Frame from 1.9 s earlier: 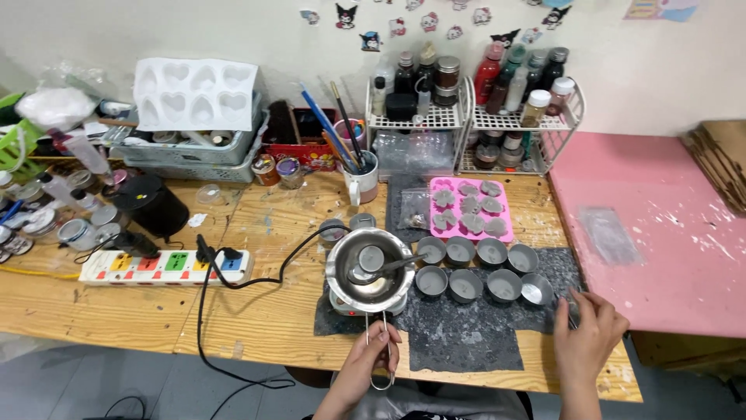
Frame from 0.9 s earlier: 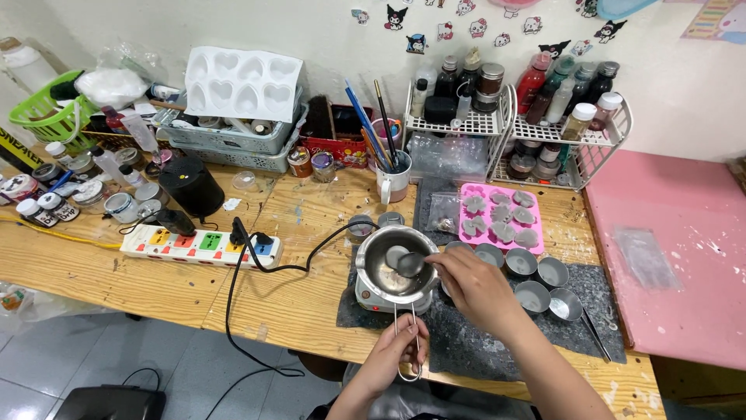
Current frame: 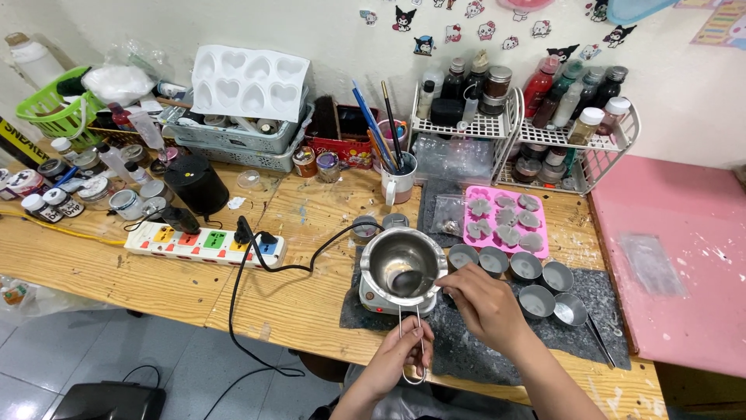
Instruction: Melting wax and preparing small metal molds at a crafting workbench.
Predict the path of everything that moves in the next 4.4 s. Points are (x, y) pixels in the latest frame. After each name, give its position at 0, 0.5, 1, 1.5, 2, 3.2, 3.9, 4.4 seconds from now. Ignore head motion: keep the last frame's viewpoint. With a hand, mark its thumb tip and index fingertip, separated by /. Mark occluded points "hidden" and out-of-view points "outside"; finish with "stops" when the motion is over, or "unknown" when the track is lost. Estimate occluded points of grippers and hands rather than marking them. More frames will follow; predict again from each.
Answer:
metal spoon: (415, 282) (422, 266) (422, 282) (417, 265) (419, 267) (423, 266) (409, 276) (401, 273)
right hand: (451, 286)/(442, 280) (451, 293)/(443, 280) (444, 295)/(431, 278) (440, 291)/(424, 279) (442, 284)/(437, 269) (452, 281)/(448, 272) (432, 294)/(419, 280) (427, 290)/(415, 276)

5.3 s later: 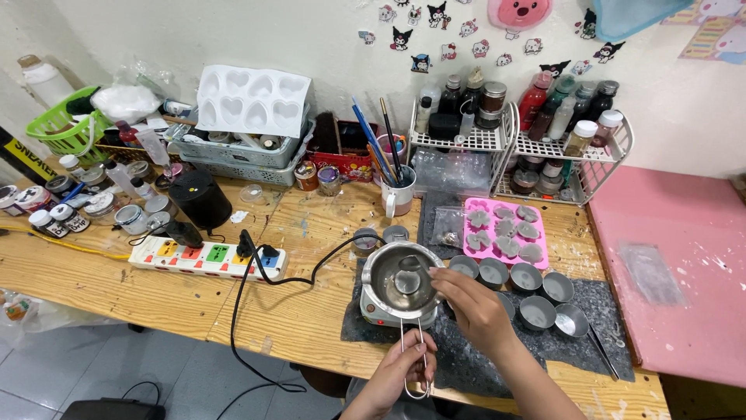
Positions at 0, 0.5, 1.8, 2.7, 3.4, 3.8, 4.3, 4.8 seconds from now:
metal spoon: (417, 267) (416, 273) (428, 288) (445, 274) (442, 265) (436, 276) (425, 292) (426, 265)
round grey wax piece: (407, 281) (403, 282) (402, 300) (408, 300) (410, 294) (409, 297) (399, 299) (414, 291)
left hand: (422, 342)/(432, 350) (421, 342)/(430, 350) (425, 343)/(429, 349) (436, 352)/(440, 350) (414, 341)/(422, 344) (428, 346)/(434, 349) stops
right hand: (440, 293)/(436, 281) (436, 294)/(431, 283) (441, 297)/(436, 284) (486, 299)/(481, 291) (497, 298)/(490, 289) (474, 304)/(468, 294) (452, 286)/(447, 282) (454, 286)/(446, 275)

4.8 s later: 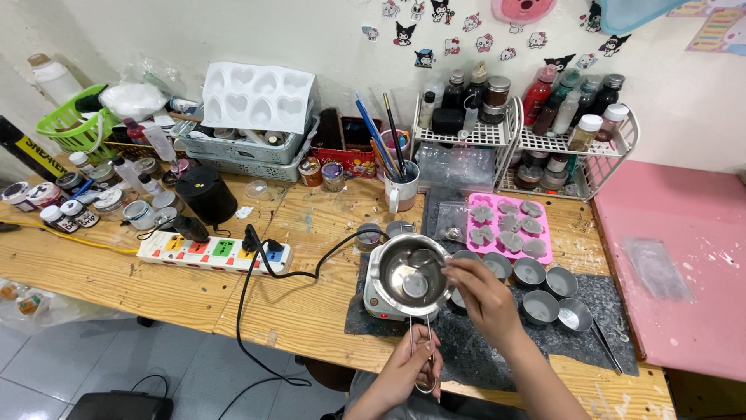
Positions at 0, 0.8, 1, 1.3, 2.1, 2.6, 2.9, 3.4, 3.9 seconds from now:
metal spoon: (428, 259) (430, 263) (431, 257) (429, 270) (433, 263) (429, 290) (427, 290) (428, 290) (434, 261)
round grey wax piece: (415, 285) (407, 279) (413, 285) (413, 286) (404, 295) (418, 293) (413, 292) (414, 292) (407, 273)
right hand: (455, 280)/(447, 269) (464, 275)/(456, 265) (460, 283)/(454, 271) (453, 300)/(447, 286) (470, 286)/(462, 275) (458, 296)/(454, 290) (469, 304)/(461, 299) (466, 305)/(463, 302) (456, 294)/(449, 281)

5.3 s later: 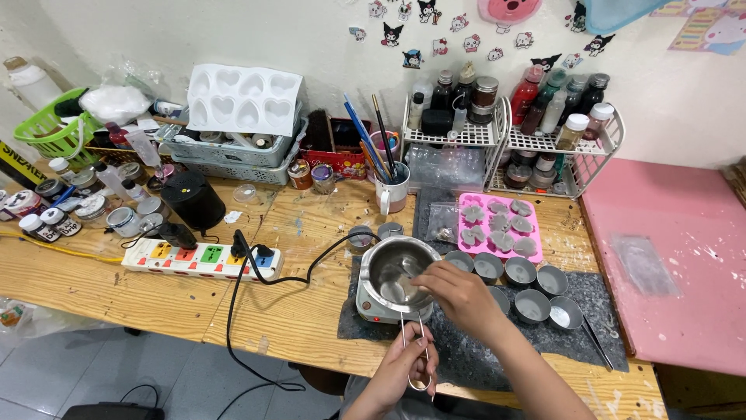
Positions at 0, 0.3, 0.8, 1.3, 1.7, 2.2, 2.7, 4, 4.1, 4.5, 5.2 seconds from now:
metal spoon: (411, 270) (422, 262) (430, 289) (424, 260) (418, 282) (411, 276) (409, 293) (414, 291) (417, 291) (424, 290) (410, 286)
right hand: (424, 291)/(416, 279) (447, 283)/(442, 270) (458, 290)/(453, 286) (456, 284)/(451, 274) (440, 300)/(438, 290) (436, 299)/(425, 281) (435, 301)/(414, 285) (440, 304)/(422, 287) (446, 301)/(432, 290) (459, 304)/(442, 290) (439, 294)/(423, 283)

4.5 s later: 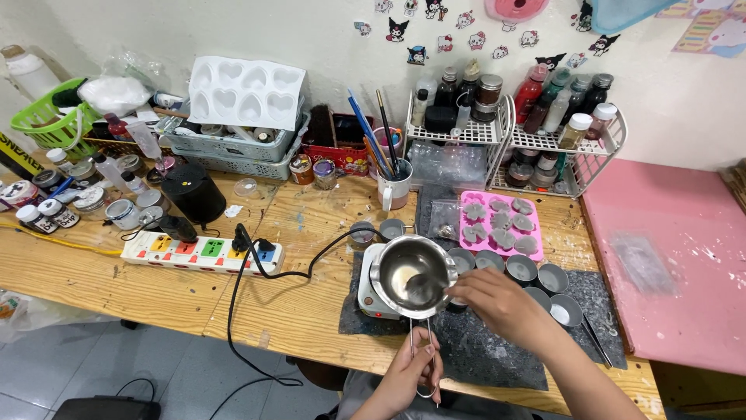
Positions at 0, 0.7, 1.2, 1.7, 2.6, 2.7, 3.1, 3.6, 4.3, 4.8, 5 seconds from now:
metal spoon: (428, 288) (414, 284) (417, 285) (426, 263) (422, 276) (418, 278) (425, 287) (420, 251) (423, 268) (412, 279) (421, 284)
round grey wax piece: (417, 292) (402, 284) (406, 287) (410, 276) (421, 276) (421, 290) (425, 292) (411, 276) (398, 274) (406, 277) (419, 285)
right hand: (462, 303)/(446, 289) (443, 292)/(427, 281) (444, 290)/(432, 279) (451, 281)/(445, 269) (440, 296)/(435, 284) (440, 297)/(432, 283) (433, 283)/(436, 277) (443, 266)/(439, 256) (440, 288)/(438, 277) (432, 293)/(421, 279) (436, 286)/(427, 273)

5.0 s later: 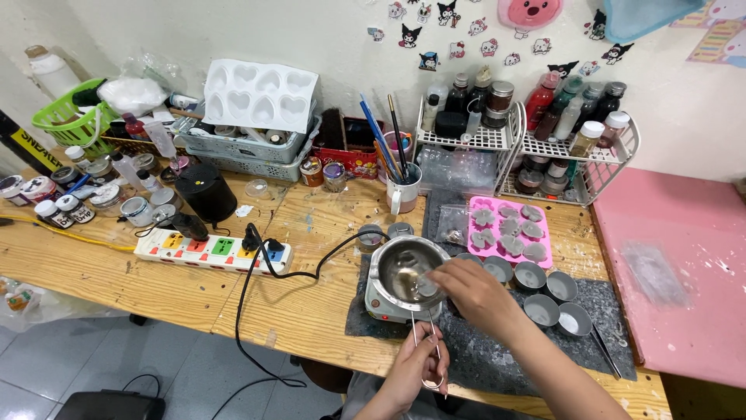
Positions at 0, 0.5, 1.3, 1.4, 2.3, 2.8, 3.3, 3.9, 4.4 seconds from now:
metal spoon: (425, 285) (425, 271) (417, 267) (419, 286) (431, 281) (436, 266) (434, 269) (445, 283) (441, 272)
round grey wax piece: (423, 286) (415, 282) (406, 275) (399, 285) (420, 285) (423, 279) (422, 288) (429, 300) (425, 301)
left hand: (431, 334)/(439, 337) (431, 334)/(441, 337) (433, 335)/(441, 337) (433, 335)/(441, 336) (431, 335)/(439, 339) (441, 342)/(443, 346) stops
right hand: (440, 287)/(431, 274) (444, 289)/(440, 278) (439, 291)/(431, 278) (437, 293)/(428, 280) (446, 283)/(441, 277) (462, 287)/(451, 273) (474, 289)/(452, 276) (479, 308)/(466, 292) (480, 299)/(461, 282)

